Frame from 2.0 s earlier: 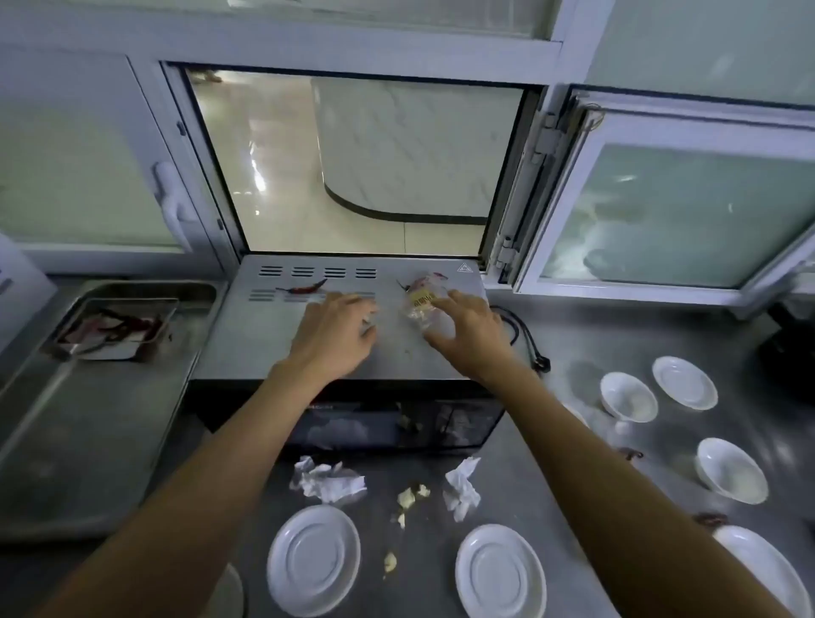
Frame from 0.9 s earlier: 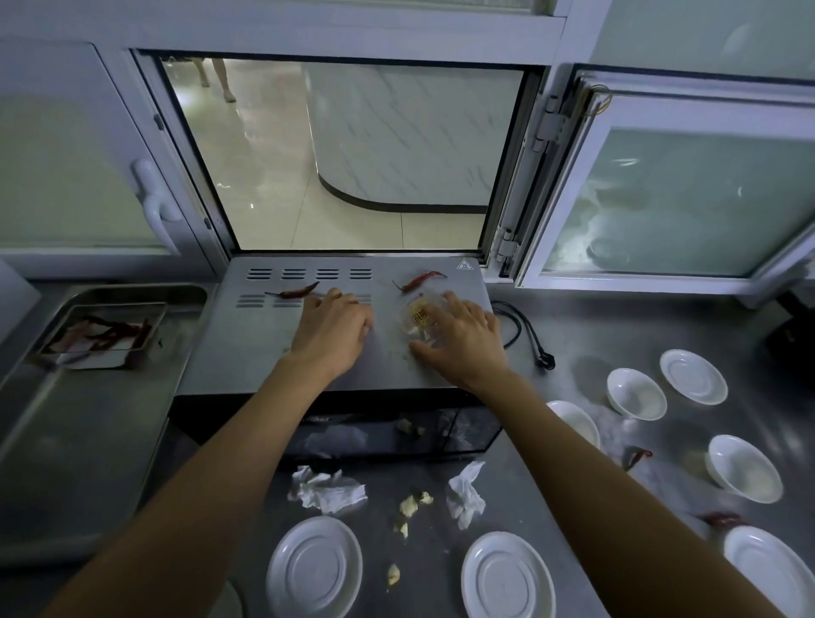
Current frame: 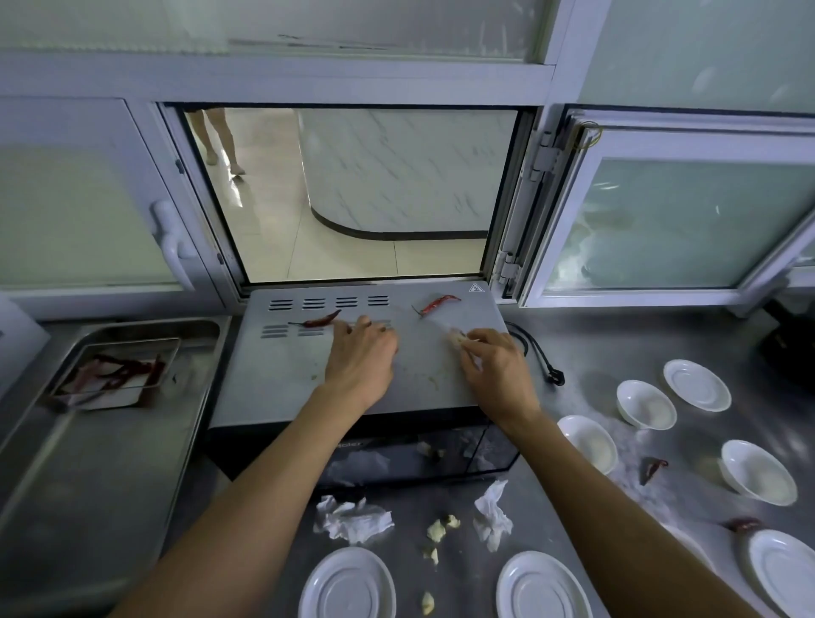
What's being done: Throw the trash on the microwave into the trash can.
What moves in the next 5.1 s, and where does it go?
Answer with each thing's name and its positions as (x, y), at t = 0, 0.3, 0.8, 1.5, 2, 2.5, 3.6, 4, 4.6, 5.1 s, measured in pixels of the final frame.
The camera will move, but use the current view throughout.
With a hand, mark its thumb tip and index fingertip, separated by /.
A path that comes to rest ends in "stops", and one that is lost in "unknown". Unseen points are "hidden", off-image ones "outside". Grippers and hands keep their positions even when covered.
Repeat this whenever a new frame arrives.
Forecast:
clear plastic wrapper: (460, 340) (496, 341) (761, 479) outside outside outside outside outside stops
left hand: (379, 352)/(391, 349) (428, 345)/(438, 340) (700, 456)/(704, 462) outside outside outside outside outside outside outside
right hand: (466, 352)/(461, 348) (512, 360)/(506, 348) outside/(812, 509) outside outside outside outside outside outside outside

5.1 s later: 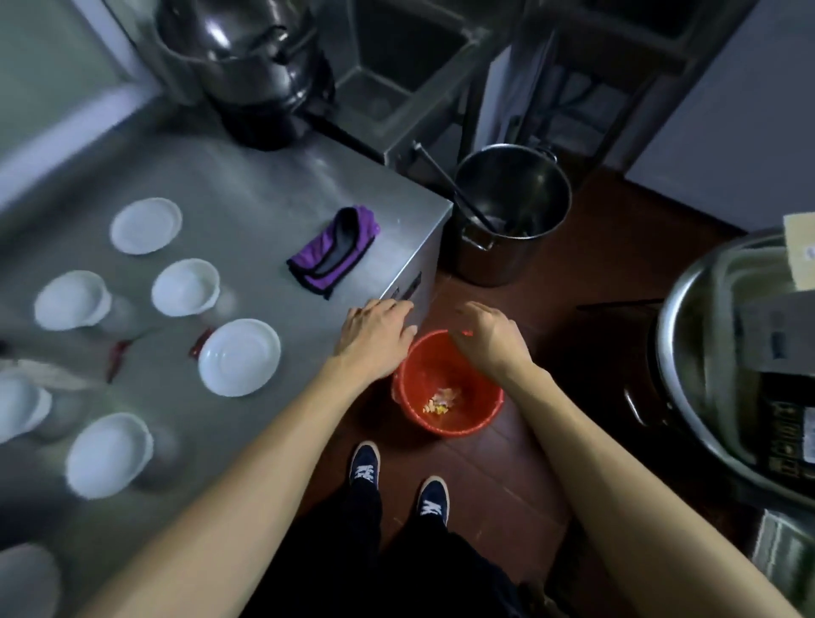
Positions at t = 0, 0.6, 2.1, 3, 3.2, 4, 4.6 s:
wide crumpled white tissue: hidden outside outside outside outside outside (141, 506)
narrow crumpled white tissue: hidden outside outside outside outside outside (207, 483)
left hand: (413, 325)/(409, 303) (204, 399)/(191, 370) outside outside outside outside (91, 547)/(101, 531)
right hand: (456, 334)/(455, 316) (260, 379)/(253, 346) outside outside outside outside (179, 518)/(170, 508)

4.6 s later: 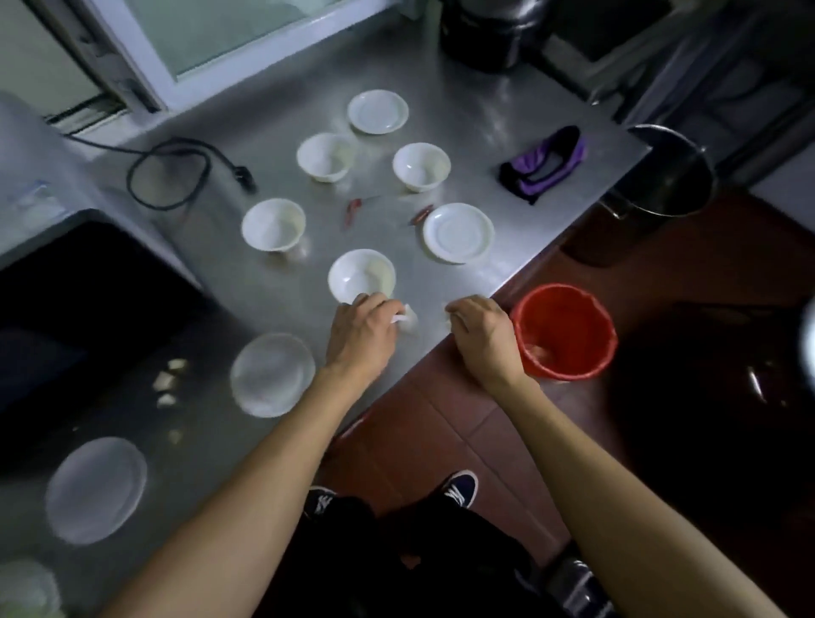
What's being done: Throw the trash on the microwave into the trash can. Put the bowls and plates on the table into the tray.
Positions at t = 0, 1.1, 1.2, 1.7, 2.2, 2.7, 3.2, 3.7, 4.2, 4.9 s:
wide crumpled white tissue: (402, 316) (592, 309) (587, 312) (554, 342) (538, 354) stops
narrow crumpled white tissue: (450, 315) (616, 332) (612, 335) (572, 363) (549, 374) (544, 355) (544, 355) (544, 355) (544, 355) hidden
left hand: (385, 327)/(396, 316) (603, 282)/(613, 281) (599, 284)/(610, 283) (568, 316)/(576, 316) (550, 331)/(556, 330) (555, 333)/(555, 330) (598, 301)/(596, 294) (663, 250)/(658, 236) (618, 218)/(601, 197) (331, 375)/(311, 363)
right hand: (460, 320)/(450, 313) (649, 310)/(644, 305) (645, 310)/(640, 306) (600, 333)/(597, 337) (573, 345)/(571, 349) (577, 352)/(575, 347) (617, 324)/(614, 318) (691, 272)/(685, 266) (663, 231)/(648, 208) (393, 340)/(375, 316)

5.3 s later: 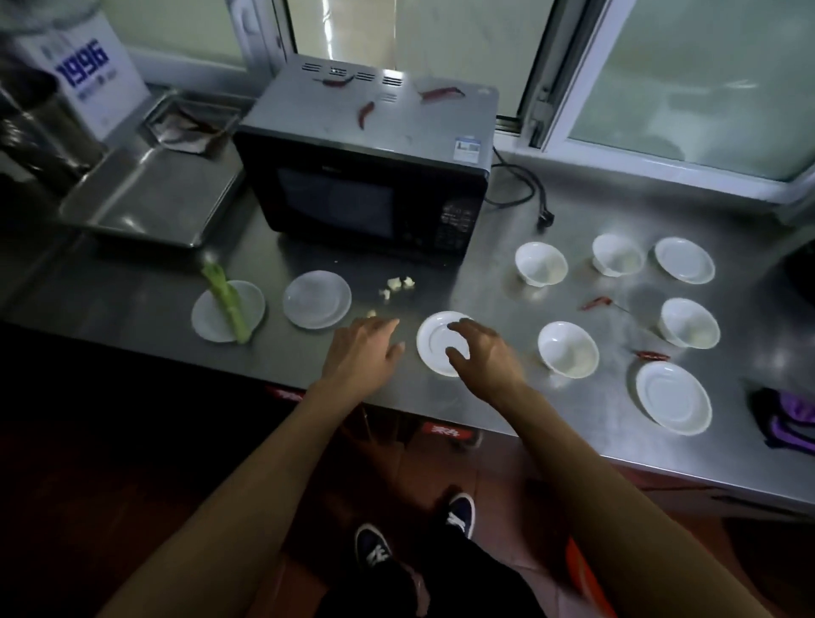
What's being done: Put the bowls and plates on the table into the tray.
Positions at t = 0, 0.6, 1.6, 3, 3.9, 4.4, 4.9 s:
large garlic piece: (393, 284) (393, 284) hidden (500, 321) (765, 564) (766, 599) (710, 595)
small garlic piece: (409, 282) (409, 282) (409, 282) (526, 342) outside outside outside
left hand: (399, 342)/(393, 318) (381, 297)/(382, 286) (388, 279)/(388, 280) (497, 323)/(504, 321) (770, 570)/(774, 569) (770, 606)/(775, 606) (712, 597)/(716, 600)
right hand: (453, 351)/(452, 326) (428, 306)/(423, 289) (410, 282)/(405, 284) (525, 345)/(527, 340) outside outside outside

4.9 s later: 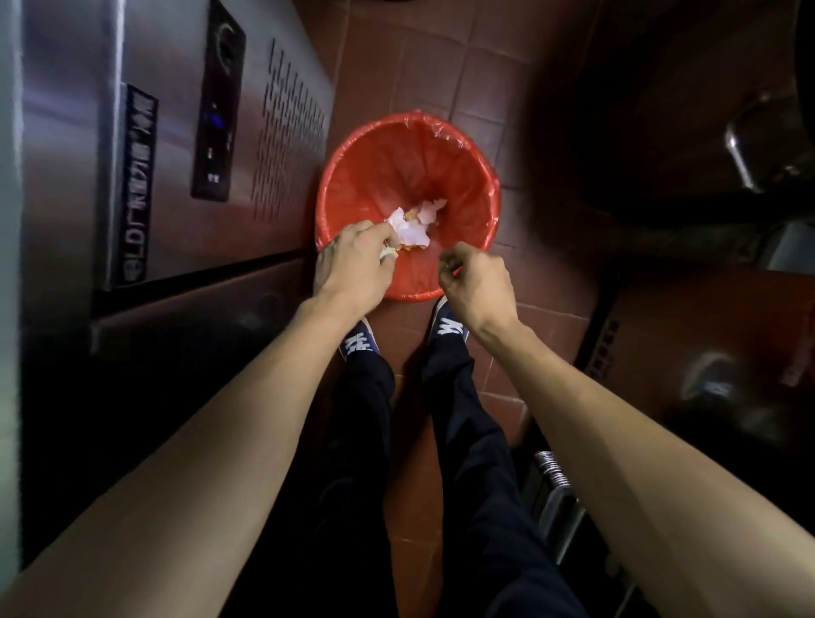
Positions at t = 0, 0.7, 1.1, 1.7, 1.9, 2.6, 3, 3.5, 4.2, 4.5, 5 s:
left hand: (391, 254)/(396, 244) (371, 244)/(369, 223) (374, 223)/(366, 176) unknown
right hand: (450, 272)/(442, 264) (432, 261)/(433, 235) (450, 246)/(448, 205) unknown

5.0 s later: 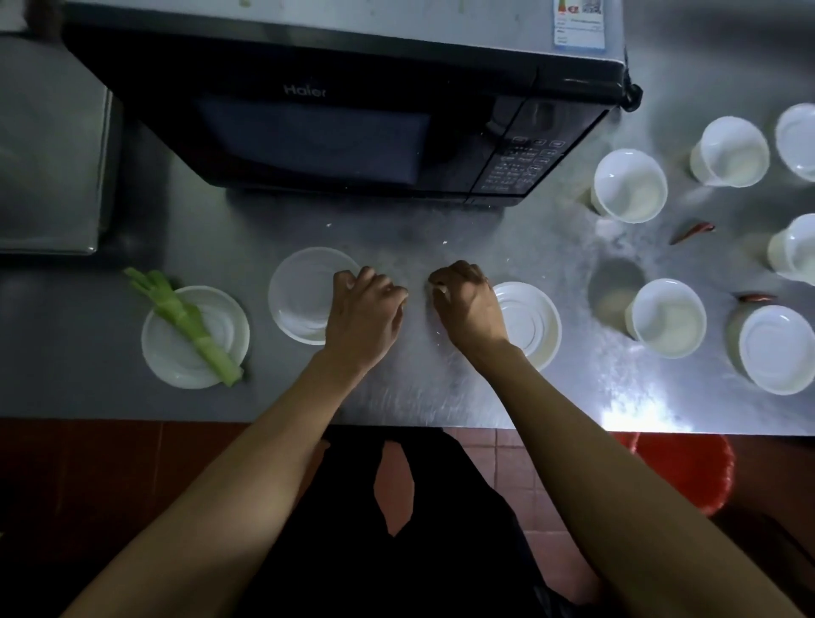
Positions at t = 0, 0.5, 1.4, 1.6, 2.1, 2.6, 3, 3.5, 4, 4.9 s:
pale garlic piece with skin: (439, 289) (483, 317) hidden hidden (565, 372) (755, 586) outside outside (808, 562) hidden
yellowish garlic clove: hidden hidden hidden hidden (522, 343) (738, 533) outside outside (798, 509) hidden
left hand: (394, 303)/(395, 303) (409, 301)/(409, 300) (397, 292)/(400, 290) (399, 294)/(401, 290) (512, 344)/(517, 342) (737, 537)/(745, 537) outside outside (807, 511)/(806, 508) (702, 475)/(702, 472)
right hand: (443, 289)/(436, 280) (484, 320)/(480, 307) (455, 308)/(448, 299) (455, 306)/(451, 300) (571, 379)/(569, 374) (760, 598)/(763, 589) outside outside outside/(813, 549) (702, 504)/(699, 494)

